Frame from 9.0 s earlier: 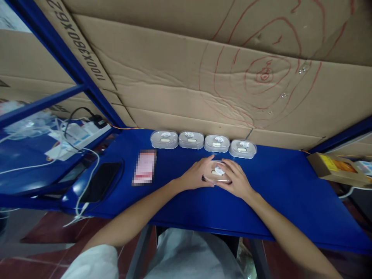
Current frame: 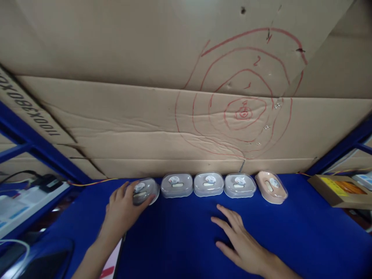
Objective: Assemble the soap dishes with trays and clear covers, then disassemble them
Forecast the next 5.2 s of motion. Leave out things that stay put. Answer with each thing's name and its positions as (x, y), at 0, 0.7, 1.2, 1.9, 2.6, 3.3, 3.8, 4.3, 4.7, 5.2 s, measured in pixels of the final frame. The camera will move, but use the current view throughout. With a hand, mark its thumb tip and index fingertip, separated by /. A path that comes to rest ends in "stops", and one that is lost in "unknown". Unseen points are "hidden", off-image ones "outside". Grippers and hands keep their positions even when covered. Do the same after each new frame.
clear cover with round sticker: (145, 189) (197, 223) (203, 247) (194, 216) (191, 212) stops
gray slotted soap tray: (144, 194) (196, 235) (203, 264) (206, 261) (208, 265) (207, 262) (208, 262) (204, 243) (199, 235) (154, 189)
left hand: (149, 194)/(138, 183) (199, 250)/(195, 215) outside/(204, 230) (185, 240)/(188, 205) outside/(211, 238) outside/(206, 239) outside/(206, 240) (201, 277)/(204, 233) (196, 257)/(198, 224) (156, 193)/(149, 184)
right hand: (221, 243)/(210, 221) outside/(211, 227) outside/(207, 242) outside/(209, 266) outside/(204, 247) outside/(209, 235) outside/(212, 231) (224, 267)/(209, 239) (220, 249)/(213, 246) (220, 246)/(217, 250)

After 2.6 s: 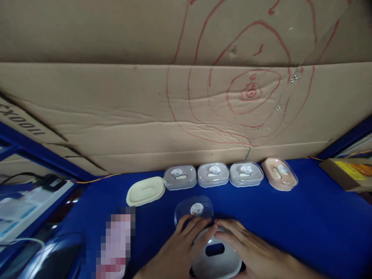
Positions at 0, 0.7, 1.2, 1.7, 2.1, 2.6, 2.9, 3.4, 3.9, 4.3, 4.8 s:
clear cover with round sticker: (194, 212) (194, 212) (194, 212) (194, 212) (194, 212) (194, 212) (194, 212) (194, 212) (197, 226) (203, 240) (207, 216)
gray slotted soap tray: (216, 253) (215, 251) (216, 251) (211, 235) (205, 227) (156, 183) (159, 187) (159, 188) (169, 197) (178, 203) (167, 209)
cream soap dish base: (146, 191) (146, 191) (146, 191) (146, 191) (146, 191) (146, 191) (146, 191) (147, 202) (157, 211) (162, 223) (158, 222)
clear cover with round sticker: (180, 175) (180, 175) (180, 175) (180, 175) (180, 175) (180, 175) (180, 175) (180, 175) (191, 188) (197, 195) (191, 184)
gray slotted soap tray: (180, 179) (180, 179) (180, 179) (180, 179) (180, 179) (180, 179) (180, 179) (180, 179) (191, 192) (197, 199) (191, 187)
left hand: outside/(218, 228) outside/(212, 230) outside/(213, 232) (209, 264)/(210, 225) (204, 248)/(203, 217) (158, 188)/(150, 178) (161, 190)/(154, 181) (152, 184)/(154, 182) (166, 193)/(167, 188) (176, 202)/(176, 194) (162, 208)/(163, 201)
right hand: outside/(211, 237) outside/(215, 225) outside/(219, 220) (233, 260)/(216, 231) (228, 242)/(220, 237) (227, 236)/(224, 239) (227, 248)/(214, 232) (227, 254)/(211, 235) (226, 253)/(210, 232) (224, 253)/(212, 225) (220, 228)/(216, 204)

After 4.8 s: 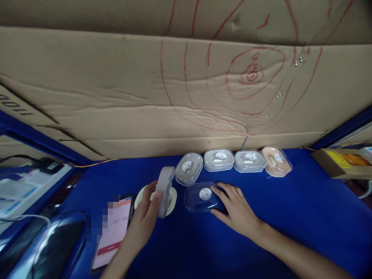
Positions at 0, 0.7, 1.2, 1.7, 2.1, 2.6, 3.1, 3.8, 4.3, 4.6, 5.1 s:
gray slotted soap tray: (164, 191) (197, 240) (191, 221) (182, 235) (158, 232) (196, 243) (199, 251) (187, 236) (198, 214) (206, 224) (208, 218)
cream soap dish base: (155, 201) (204, 250) (201, 250) (201, 250) (196, 246) (202, 262) (203, 260) (206, 258) (197, 261) (205, 274) (201, 270)
left hand: (159, 189)/(160, 184) (187, 260)/(190, 221) (187, 240)/(192, 218) (181, 254)/(179, 227) (158, 247)/(149, 221) (192, 266)/(193, 226) (190, 278)/(199, 233) (184, 257)/(183, 218) (194, 233)/(202, 207) (199, 245)/(209, 219) (204, 228)/(210, 207)
right hand: (214, 209)/(211, 188) (212, 205)/(209, 184) (212, 210)/(207, 188) (213, 205)/(210, 186) outside/(192, 235) (212, 259)/(201, 219) (213, 270)/(199, 232) (220, 262)/(210, 227) outside/(209, 261) outside/(219, 277) (216, 271)/(218, 265)

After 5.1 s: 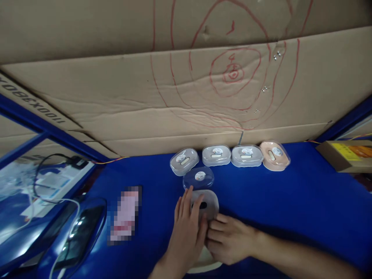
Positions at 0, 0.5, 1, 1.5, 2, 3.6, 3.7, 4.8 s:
clear cover with round sticker: (198, 178) (198, 178) (173, 188) (158, 189) (155, 180) (157, 162) stops
gray slotted soap tray: (202, 207) (190, 211) (184, 213) (172, 212) (165, 200) (154, 180) stops
cream soap dish base: (203, 257) (203, 257) (203, 257) (183, 253) (170, 237) (150, 207) stops
clear cover with round sticker: (184, 160) (184, 160) (184, 160) (181, 160) (188, 163) (220, 181) (207, 169) (185, 159)
gray slotted soap tray: (184, 164) (184, 164) (184, 164) (181, 163) (188, 167) (217, 212) (219, 219) hidden
left hand: (199, 215)/(204, 197) (200, 212)/(200, 192) (198, 214)/(195, 196) (179, 212)/(177, 194) (171, 199)/(169, 185) (213, 234)/(209, 195) (219, 243)/(218, 211) unknown
right hand: (208, 252)/(211, 248) (216, 206)/(212, 208) (200, 196)/(194, 186) (187, 170)/(180, 155) (191, 178)/(189, 157) (218, 194)/(223, 173) (207, 181)/(212, 162) unknown

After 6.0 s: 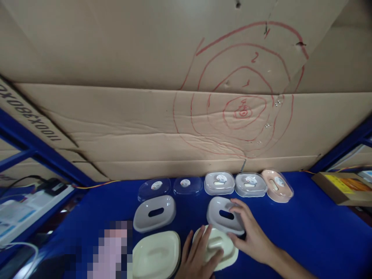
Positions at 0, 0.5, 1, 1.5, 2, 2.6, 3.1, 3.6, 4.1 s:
gray slotted soap tray: (226, 215) (195, 216) (186, 210) stops
cream soap dish base: (216, 247) (210, 258) (208, 252) (200, 245) (197, 244) (181, 245) stops
clear cover with round sticker: (219, 181) (219, 181) (219, 181) (219, 181) (218, 183) (205, 223) (209, 213) (219, 184) (216, 184)
gray soap tray on cream base: (219, 185) (219, 185) (219, 185) (219, 185) (218, 187) (205, 229) (207, 238) (213, 246) (212, 244)
left hand: (208, 262)/(219, 249) outside/(217, 274) (214, 274)/(217, 266) (211, 262)/(214, 243) (204, 261)/(213, 234) outside/(181, 217) (202, 264)/(186, 214) (211, 278)/(196, 223) (210, 276)/(196, 222)
right hand: (231, 231)/(228, 213) (210, 229)/(196, 218) (197, 227)/(187, 213) (224, 199)/(214, 179) (219, 198)/(214, 177) (214, 252)/(198, 210) (213, 233)/(202, 199) (218, 197)/(215, 178) (218, 196)/(213, 178)

